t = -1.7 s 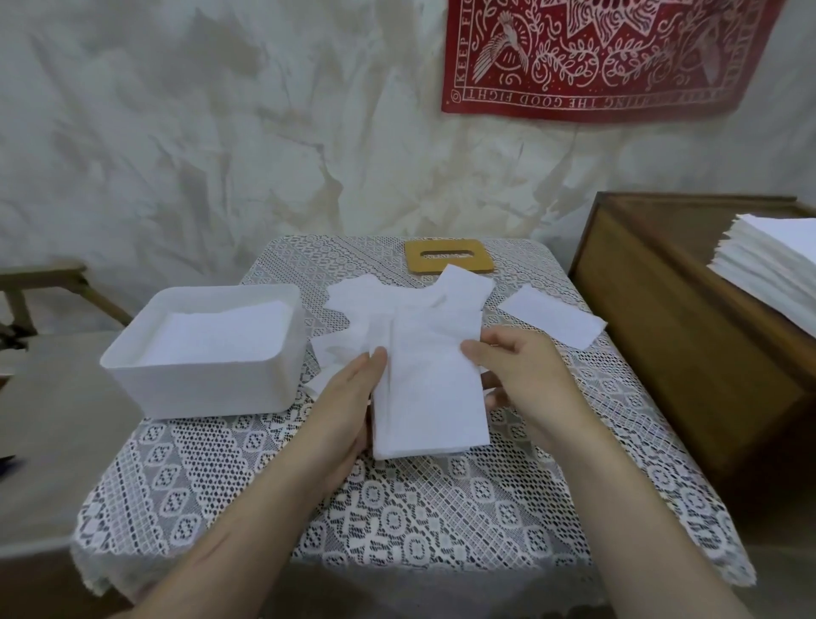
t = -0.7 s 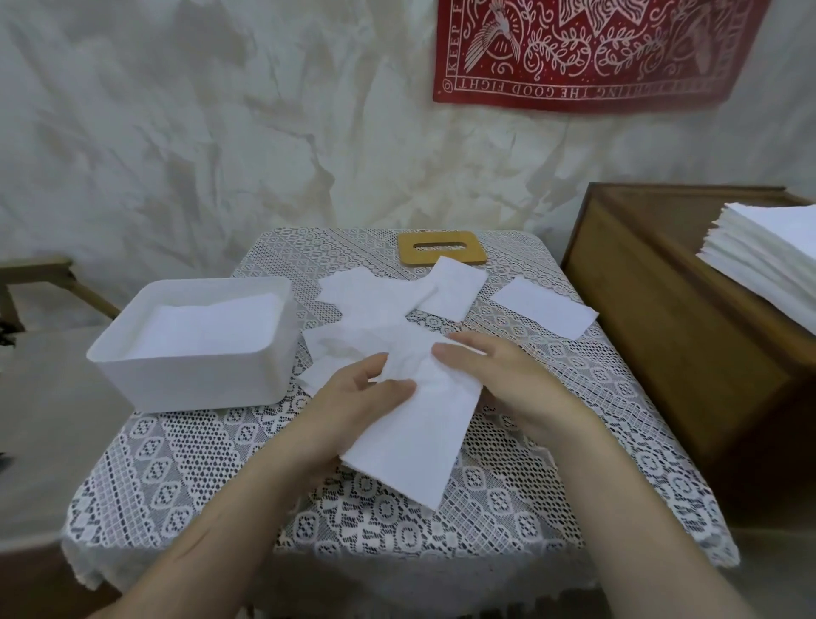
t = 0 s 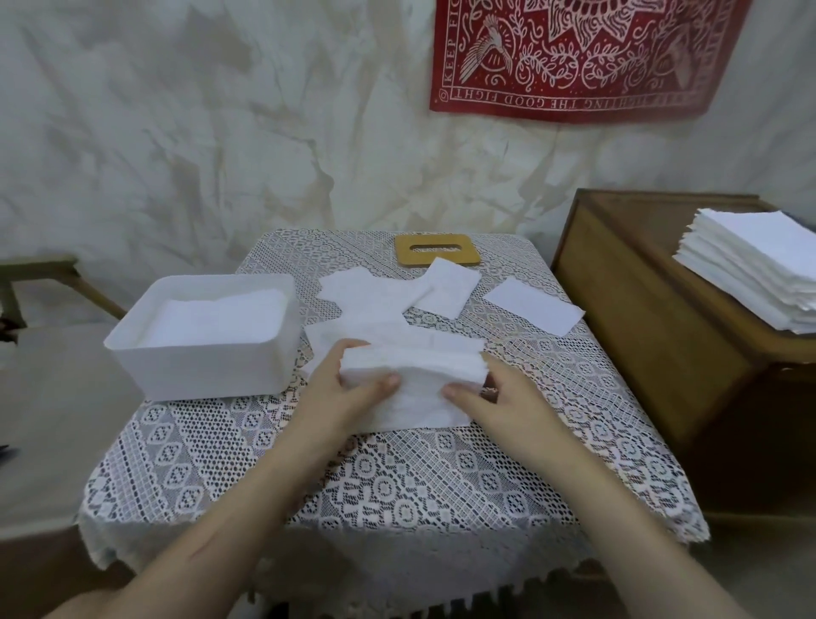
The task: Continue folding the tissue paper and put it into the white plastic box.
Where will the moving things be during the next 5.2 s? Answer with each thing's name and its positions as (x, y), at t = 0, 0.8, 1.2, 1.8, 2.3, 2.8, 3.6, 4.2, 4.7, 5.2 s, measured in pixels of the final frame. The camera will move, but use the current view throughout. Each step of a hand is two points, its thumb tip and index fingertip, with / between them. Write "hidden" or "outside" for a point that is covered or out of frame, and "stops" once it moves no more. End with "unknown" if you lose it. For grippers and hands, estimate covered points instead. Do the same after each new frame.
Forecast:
stack of white folded tissues: (414, 385) (404, 381) (308, 344) (212, 297) (208, 316) stops
white folded tissue: hidden hidden hidden hidden hidden hidden (377, 359) (436, 368) (440, 372) (383, 378)
left hand: (405, 376)/(384, 348) (368, 365)/(370, 379) (254, 345)/(249, 332) (149, 290)/(147, 273) (152, 306)/(148, 284) (263, 340)/(267, 331) (360, 362)/(364, 341) (379, 365)/(380, 344) (394, 362)/(391, 345) (368, 369)/(373, 363)
right hand: (446, 388)/(444, 371) (449, 376)/(439, 358) (354, 335)/(353, 332) (266, 294)/(261, 276) (259, 309)/(257, 304) (324, 341)/(318, 342) (385, 342)/(386, 326) (458, 371)/(451, 369) (447, 344)/(446, 343) (399, 366)/(395, 368)

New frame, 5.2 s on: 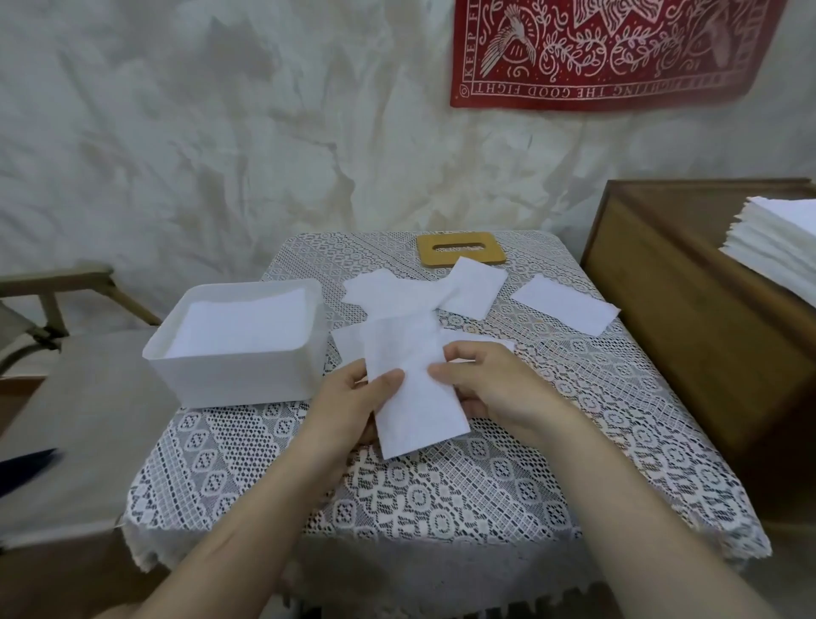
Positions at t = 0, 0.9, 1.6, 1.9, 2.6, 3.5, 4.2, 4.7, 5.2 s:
white folded tissue: (413, 383) (346, 414) (395, 391) (398, 388) (398, 375) (424, 384) (417, 378) (406, 370) (402, 368)
white folded tissue: hidden (407, 371) (479, 376) (472, 379) (480, 335) (434, 378) hidden hidden hidden
left hand: (398, 374)/(403, 367) (326, 400)/(338, 407) (378, 378)/(387, 377) (381, 374)/(389, 370) (378, 356)/(393, 357) (390, 346)/(416, 350) (405, 362)/(416, 347) (394, 357)/(402, 344) (389, 358)/(398, 343)
right hand: (429, 370)/(426, 373) (393, 334)/(398, 342) (504, 356)/(524, 372) (477, 352)/(485, 357) (503, 319)/(508, 333) (455, 352)/(463, 362) (437, 359)/(442, 359) (467, 337)/(462, 339) (474, 333)/(474, 334)

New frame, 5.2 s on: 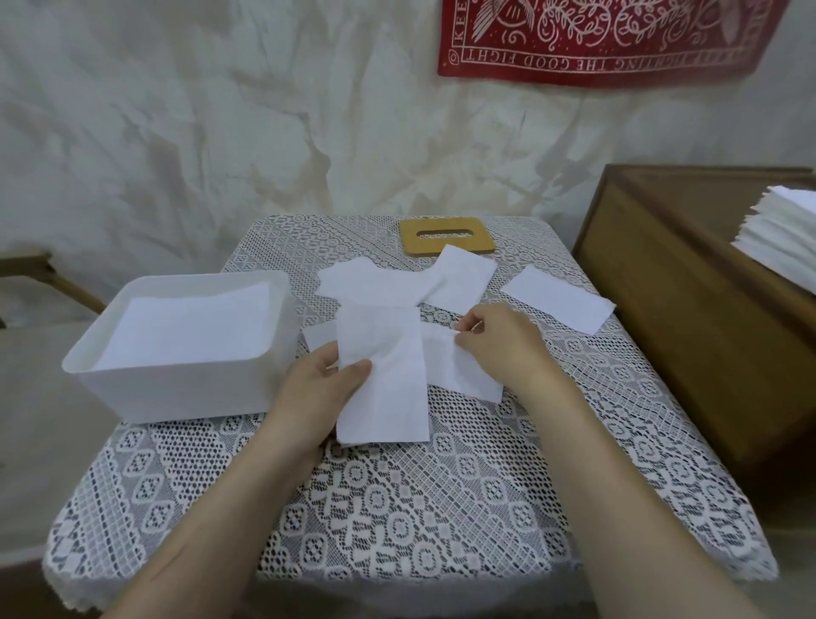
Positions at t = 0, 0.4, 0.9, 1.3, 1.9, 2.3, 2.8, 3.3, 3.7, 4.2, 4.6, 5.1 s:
white folded tissue: (381, 374) (388, 378) (387, 380) (392, 376) (403, 368) (425, 376) (420, 379) (388, 397) (341, 427) (350, 422) (384, 401) (392, 379)
white folded tissue: (458, 361) (475, 385) (473, 383) (478, 395) (510, 328) (432, 373) hidden hidden hidden hidden hidden hidden
white folded tissue: hidden hidden hidden hidden hidden hidden hidden hidden (381, 344) (374, 333) (462, 336) (477, 331)
left hand: (367, 363)/(377, 346) (372, 368)/(384, 354) (367, 362)/(385, 354) (368, 362)/(386, 351) (377, 353)/(395, 340) (375, 337)/(406, 336) (399, 362)/(406, 344) (367, 384)/(377, 372) (318, 412)/(334, 399) (327, 405)/(341, 392) (362, 387)/(374, 371) (370, 364)/(382, 348)
right hand: (461, 332)/(461, 333) (485, 370)/(491, 356) (478, 352)/(483, 356) (488, 359)/(498, 377) (536, 304)/(526, 302) (453, 337)/(455, 338) (445, 340)/(444, 347) (413, 369)/(426, 378) (416, 347)/(428, 332) (416, 340)/(421, 346) (509, 338)/(507, 322) (534, 320)/(525, 327)

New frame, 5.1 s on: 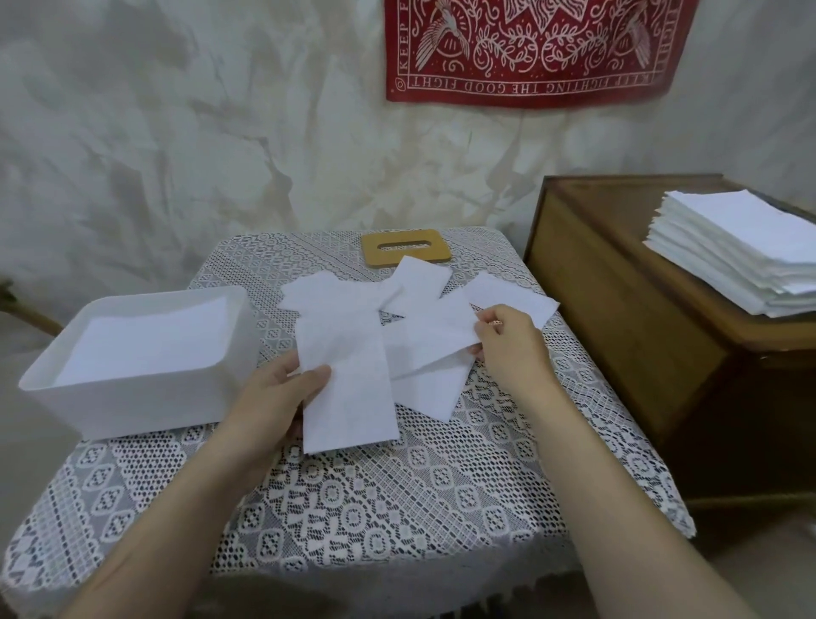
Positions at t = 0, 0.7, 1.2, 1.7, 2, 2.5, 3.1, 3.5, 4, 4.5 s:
white folded tissue: (347, 382) (360, 386) (355, 386) (362, 386) (374, 388) (372, 381) (369, 379) (361, 380) stops
white folded tissue: (428, 333) (435, 370) (446, 390) (458, 330) (399, 368) (377, 367) hidden hidden hidden hidden
white folded tissue: (435, 384) (435, 384) (435, 384) (435, 384) (435, 384) (435, 384) (435, 384) (435, 384) (438, 371) (435, 362)
left hand: (325, 368)/(336, 353) (337, 374)/(351, 360) (334, 370)/(350, 358) (337, 361)/(358, 363) (337, 357)/(359, 355) (336, 352)/(358, 352) (342, 358)/(361, 349) (346, 368)/(351, 355) stops
right hand: (479, 320)/(472, 326) (456, 366)/(456, 362) (459, 350)/(456, 356) (476, 311)/(465, 315) (417, 333)/(413, 336) (393, 344)/(393, 352) (389, 347)/(396, 347) (398, 357)/(399, 369) (465, 348)/(487, 347) (466, 328)/(466, 335)

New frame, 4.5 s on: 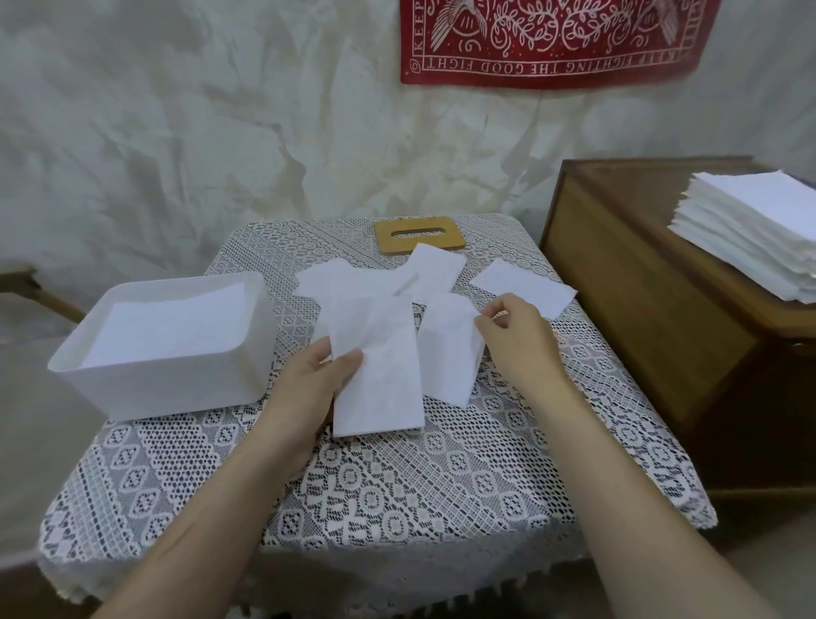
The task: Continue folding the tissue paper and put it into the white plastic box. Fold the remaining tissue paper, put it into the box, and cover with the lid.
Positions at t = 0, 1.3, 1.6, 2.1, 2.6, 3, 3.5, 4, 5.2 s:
white folded tissue: (375, 366) (381, 366) (390, 367) (396, 363) (389, 364) (389, 363) (373, 349) (371, 351) (374, 363)
white folded tissue: (450, 350) (472, 312) (410, 359) (388, 359) hidden hidden hidden hidden hidden
white folded tissue: (432, 271) (432, 271) (432, 271) (432, 271) (432, 271) (432, 271) (432, 271) (427, 265) (441, 326)
left hand: (358, 353)/(370, 341) (353, 346)/(372, 346) (353, 344)/(371, 338) (351, 340)/(364, 336) (359, 342)/(379, 338) (370, 351)/(375, 339) (352, 337)/(359, 330) (351, 336)/(358, 326) (353, 353)/(360, 339)
right hand: (482, 316)/(482, 322) (495, 296)/(483, 295) (432, 327)/(426, 332) (420, 333)/(414, 340) (412, 327)/(421, 326) (412, 343)/(415, 354) (442, 304)/(441, 297) (435, 290)/(438, 292) (452, 324)/(467, 315)

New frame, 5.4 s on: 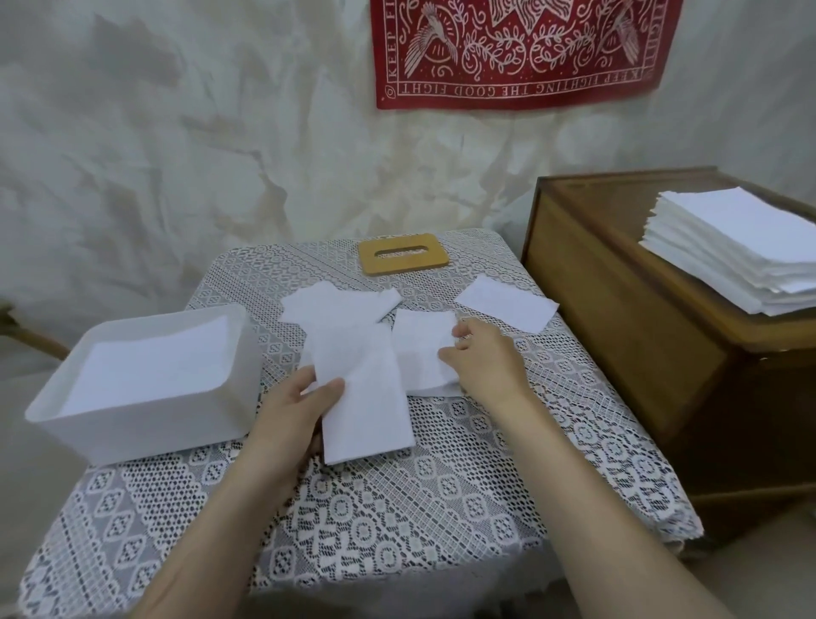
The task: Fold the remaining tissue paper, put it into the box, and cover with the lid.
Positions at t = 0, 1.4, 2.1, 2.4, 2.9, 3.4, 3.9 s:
white folded tissue: (361, 392) (379, 385) (369, 388) (360, 391) (345, 384) stops
white folded tissue: (425, 348) (383, 378) hidden hidden hidden hidden hidden
white folded tissue: hidden (425, 337) (425, 337) (423, 354) (418, 349) (440, 374) (443, 358)
left hand: (339, 381)/(348, 366) (338, 367)/(353, 357) (342, 375)/(357, 357) (348, 375)/(349, 353) (329, 369)/(333, 351) stops
right hand: (444, 348)/(452, 331) (404, 356)/(399, 367) (393, 359)/(393, 375) (425, 349)/(428, 361) (439, 338)/(447, 342) (468, 341)/(464, 342) (459, 328)/(462, 337)

